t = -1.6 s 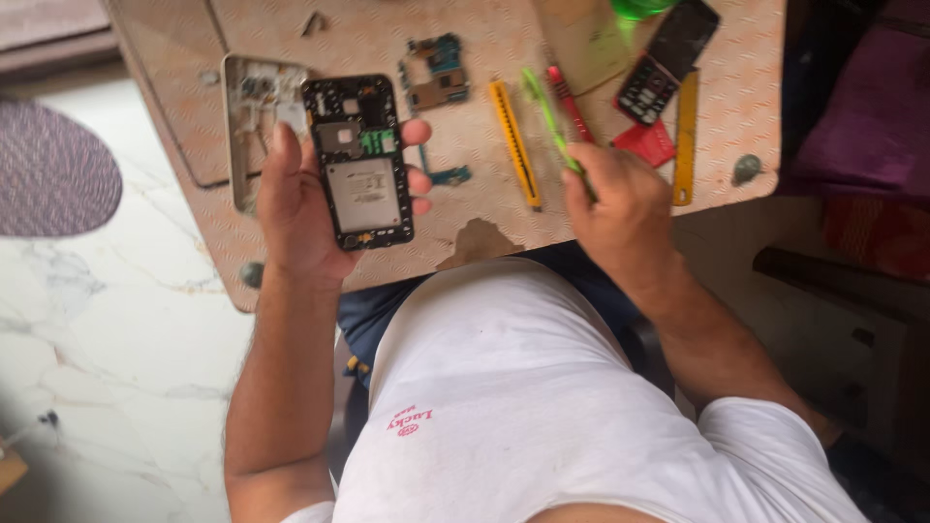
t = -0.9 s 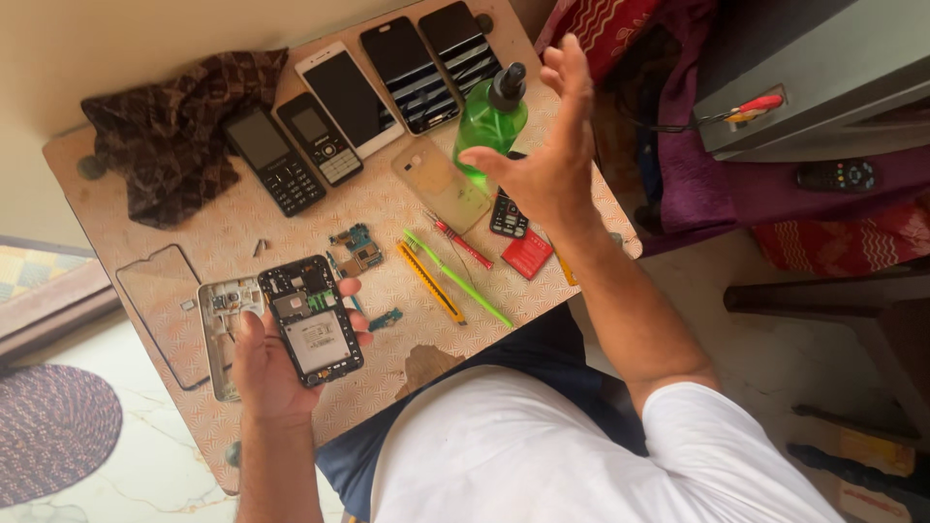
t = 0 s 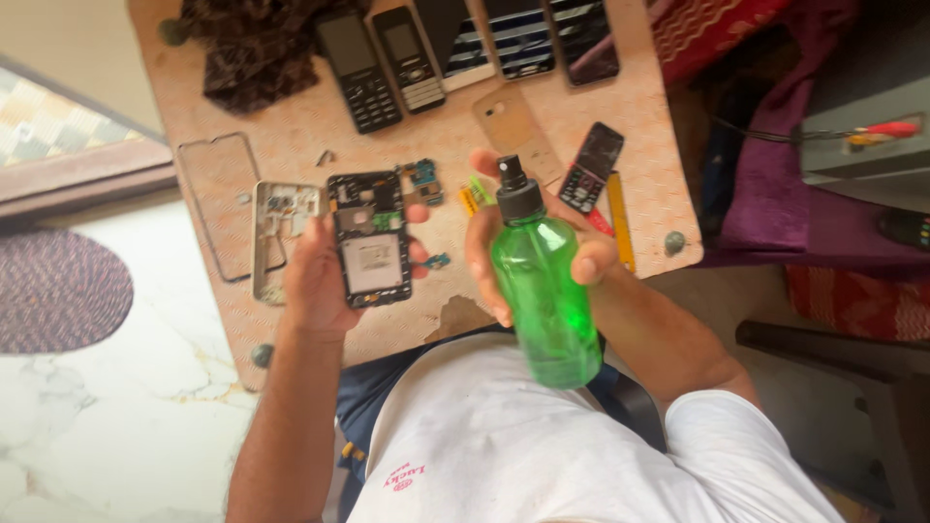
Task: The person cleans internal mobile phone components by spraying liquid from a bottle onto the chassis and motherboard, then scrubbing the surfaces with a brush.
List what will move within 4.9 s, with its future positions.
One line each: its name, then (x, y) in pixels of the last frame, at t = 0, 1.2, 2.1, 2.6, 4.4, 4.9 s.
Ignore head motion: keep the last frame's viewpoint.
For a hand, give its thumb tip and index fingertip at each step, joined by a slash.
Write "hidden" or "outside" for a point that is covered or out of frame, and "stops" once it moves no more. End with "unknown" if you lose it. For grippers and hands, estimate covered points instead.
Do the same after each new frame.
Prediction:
black opened smartphone chassis: (369, 238) (395, 246) (388, 233) (382, 221) stops
green spray bottle: (542, 283) (498, 262) (526, 268) (527, 275) (631, 89) (598, 104)
left hand: (306, 220)/(393, 191) (389, 279)/(407, 194) (379, 248)/(402, 182) (348, 217)/(395, 174) (353, 220)/(390, 178) (361, 220)/(387, 177)
right hand: (576, 276)/(476, 152) (472, 297)/(447, 210) (499, 301)/(485, 217) (497, 306)/(482, 223) (617, 91)/(706, 13) unknown

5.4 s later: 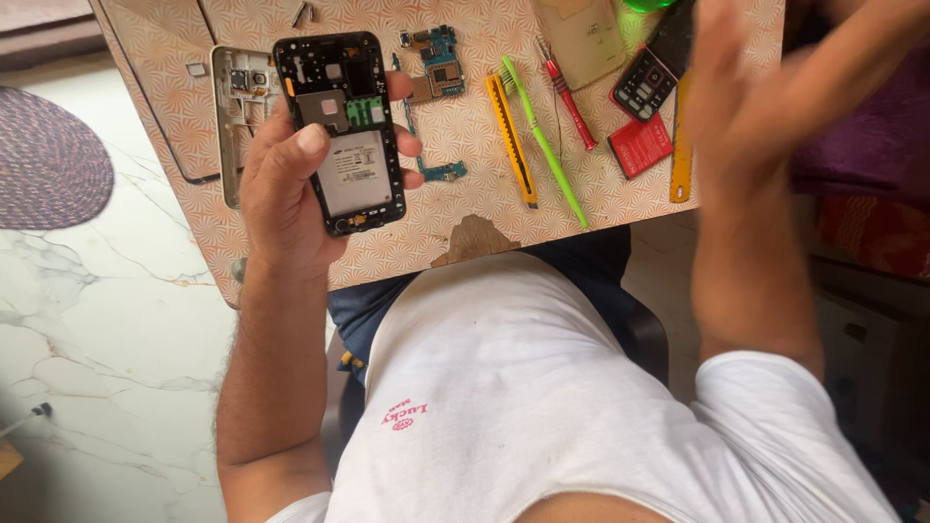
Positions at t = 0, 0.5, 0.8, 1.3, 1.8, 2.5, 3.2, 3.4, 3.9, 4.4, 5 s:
black opened smartphone chassis: (340, 134) (359, 129) (340, 128) (360, 125) (363, 134) (402, 151) (397, 203) (394, 180) (394, 160) (375, 163) (366, 139)
green toothbrush: (546, 145) (567, 126) (480, 223) (457, 210) (472, 202) (480, 204) (488, 76) (488, 55) (486, 45) (448, 64) (410, 212)
left hand: (318, 134)/(360, 78) (302, 119)/(371, 72) (231, 102)/(346, 58) (244, 99)/(363, 60) (293, 101)/(376, 74) (358, 118)/(423, 99) (283, 141)/(436, 152) (289, 189)/(384, 139) (344, 234)/(342, 159) (333, 222)/(334, 175) (338, 201)/(331, 156)

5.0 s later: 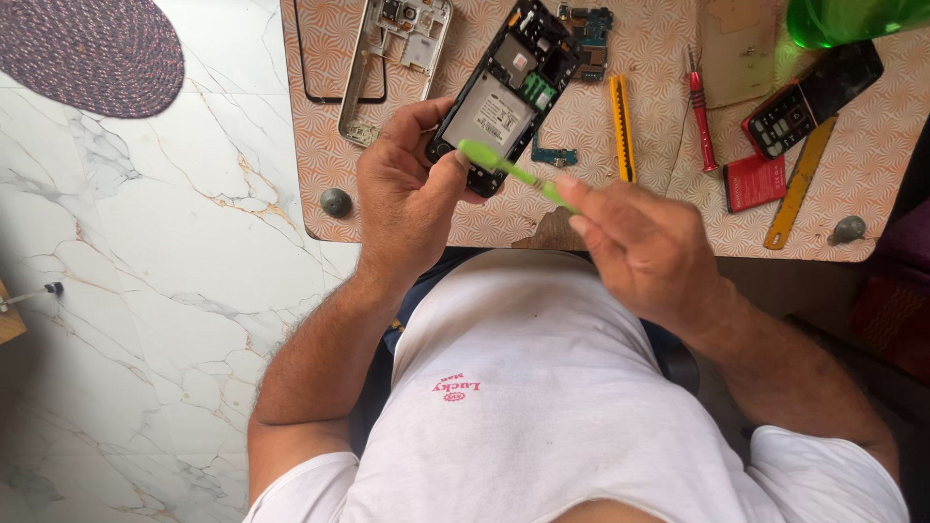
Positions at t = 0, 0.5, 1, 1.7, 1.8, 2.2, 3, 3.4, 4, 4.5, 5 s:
black opened smartphone chassis: (504, 99) (519, 96) (526, 94) (535, 89) (538, 90) (539, 92) (547, 86) (550, 86) (553, 84) stops
green toothbrush: (541, 185) (555, 174) (564, 171) (571, 169) (570, 169) (568, 173) (578, 167) (585, 163) (579, 159) stops
left hand: (455, 153)/(461, 105) (469, 150)/(477, 100) (476, 148)/(483, 101) (482, 147)/(486, 99) (483, 147)/(487, 99) (483, 148)/(487, 99) (489, 148)/(492, 99) (491, 144)/(496, 94) stops
right hand: (570, 217)/(560, 177) (585, 214)/(577, 172) (593, 212)/(585, 172) (602, 211)/(594, 170) (598, 214)/(590, 176) (601, 214)/(594, 175) (609, 200)/(600, 170) (618, 187)/(606, 160) stops

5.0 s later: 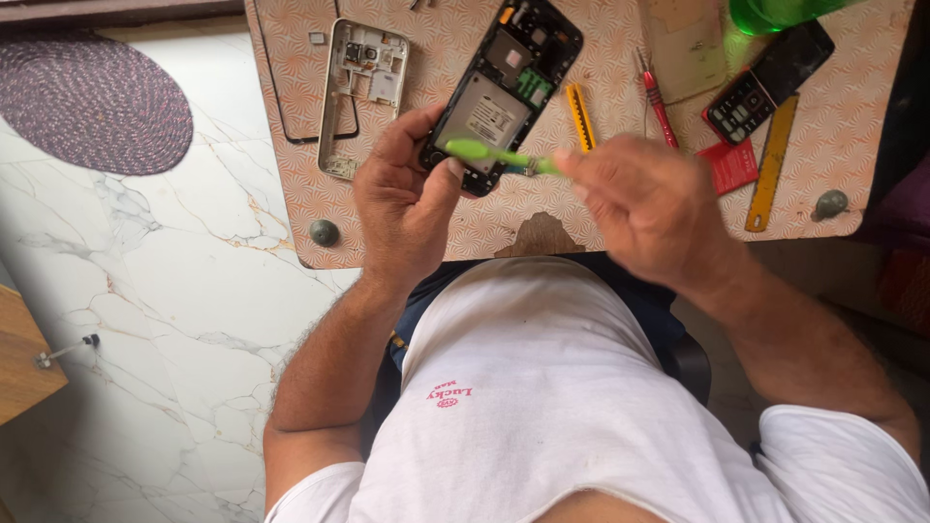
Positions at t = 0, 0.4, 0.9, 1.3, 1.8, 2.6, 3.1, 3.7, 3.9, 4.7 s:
black opened smartphone chassis: (501, 96) (491, 89) (494, 85) (493, 90) (501, 84) (509, 91) (511, 95) (521, 102) (503, 99) (488, 104)
green toothbrush: (533, 163) (535, 173) (578, 142) (591, 136) (543, 159) (537, 169) (537, 171) (535, 167) (542, 160) (566, 99)
left hand: (454, 160)/(447, 111) (443, 158)/(432, 106) (449, 159)/(437, 106) (447, 158)/(440, 107) (453, 156)/(445, 103) (462, 162)/(456, 113) (465, 163)/(461, 115) (467, 171)/(462, 118) (457, 167)/(449, 116) (447, 173)/(361, 82)
right hand: (574, 183)/(559, 163) (587, 184)/(570, 160) (613, 169)/(591, 149) (618, 158)/(608, 148) (575, 185)/(565, 160) (577, 190)/(559, 166) (583, 195)/(571, 171) (593, 168)/(574, 147) (592, 159)/(576, 144) (594, 126)/(595, 117)

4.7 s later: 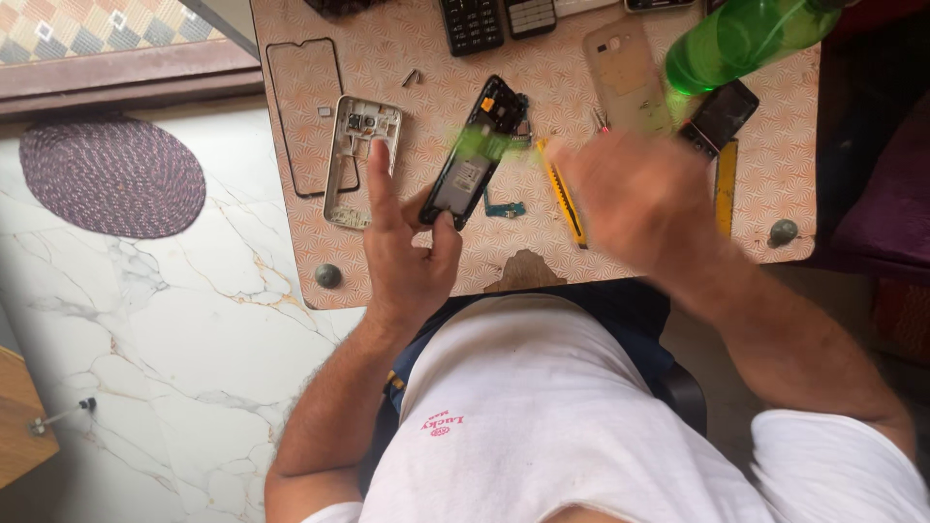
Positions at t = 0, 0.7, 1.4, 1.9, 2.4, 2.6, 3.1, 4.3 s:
black opened smartphone chassis: (474, 154) (488, 161) (460, 194) (469, 199) (469, 206) (468, 208) (470, 213) (494, 215)
green toothbrush: (538, 147) (577, 99) (552, 210) (560, 188) (581, 157) (575, 175) (581, 163) (574, 166)
left hand: (442, 213)/(367, 140) (419, 185)/(466, 162) (387, 148)/(492, 152) (390, 144)/(509, 166) (389, 149)/(513, 169) (392, 153)/(509, 173) (406, 164)/(510, 179) (509, 242)/(514, 142)
right hand: (562, 167)/(563, 160) (529, 145)/(529, 94) (584, 208)/(558, 201) (586, 185)/(573, 183) (599, 164)/(587, 159) (603, 172)/(594, 168) (613, 158)/(598, 155) (599, 169)/(590, 148)

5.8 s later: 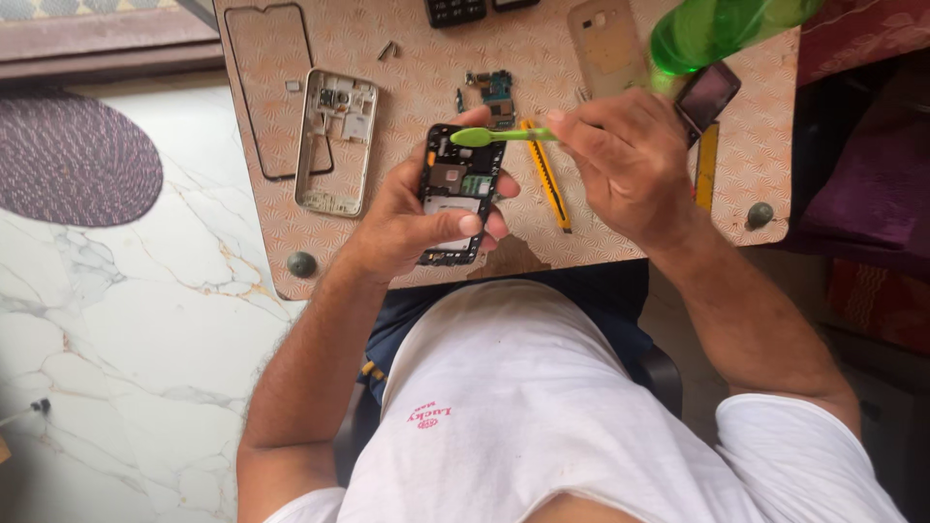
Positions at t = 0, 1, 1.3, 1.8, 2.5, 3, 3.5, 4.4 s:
black opened smartphone chassis: (459, 195) (443, 195) (441, 197) (437, 203) (447, 205) (462, 211) (468, 223) (468, 220)
green toothbrush: (533, 134) (534, 167) (554, 137) (570, 142) (520, 144) (542, 143) (520, 148) (523, 117)
left hand: (477, 226)/(480, 117) (437, 211)/(466, 114) (422, 204)/(471, 115) (376, 189)/(468, 112) (419, 211)/(478, 124) (440, 175)/(501, 171) (446, 168)/(507, 194) (444, 164)/(506, 184)
right hand: (568, 142)/(563, 122) (576, 142)/(557, 140) (597, 136)/(579, 128) (604, 151)/(592, 136) (577, 140)/(556, 142) (579, 136)/(567, 136) (550, 142)/(538, 141) (561, 108)/(543, 113)

